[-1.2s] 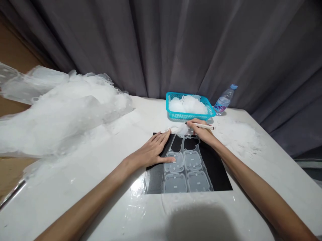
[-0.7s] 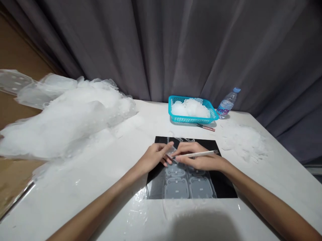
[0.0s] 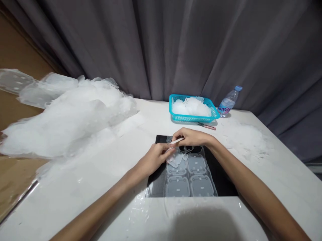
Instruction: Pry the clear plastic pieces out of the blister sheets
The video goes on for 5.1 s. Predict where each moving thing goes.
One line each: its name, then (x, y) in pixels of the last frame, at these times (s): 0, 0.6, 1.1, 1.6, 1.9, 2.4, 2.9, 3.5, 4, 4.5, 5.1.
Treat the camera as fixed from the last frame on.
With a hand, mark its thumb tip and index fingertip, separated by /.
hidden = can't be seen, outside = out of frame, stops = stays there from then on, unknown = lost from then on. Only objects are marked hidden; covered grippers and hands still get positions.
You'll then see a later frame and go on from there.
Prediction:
white craft knife: (177, 141) (179, 133) (183, 144) (184, 138) (195, 144) (201, 117) (207, 128) (223, 162) (217, 162) (216, 162) (220, 166)
clear blister sheet: (189, 173) (189, 173) (189, 173) (189, 173) (189, 173) (186, 169) (185, 168) (183, 166) (184, 165) stops
clear plastic lid piece: (175, 157) (177, 158) (176, 156) (178, 154) (177, 148) (185, 116) hidden hidden hidden hidden hidden
left hand: (176, 149)/(172, 158) (174, 153)/(168, 158) (179, 149)/(175, 153) (178, 152)/(176, 157) (176, 145)/(175, 147) (184, 172)/(182, 149) (181, 162)/(179, 154) (194, 174)/(195, 156) (195, 174)/(193, 151) stops
right hand: (173, 146)/(176, 148) (177, 136)/(177, 137) (180, 148)/(178, 150) (183, 132)/(182, 133) (186, 143)/(184, 143) (192, 112)/(191, 115) (200, 116)/(191, 120) (203, 161)/(201, 161) (202, 162)/(200, 163) (201, 162)/(198, 162) (205, 163)/(199, 164)

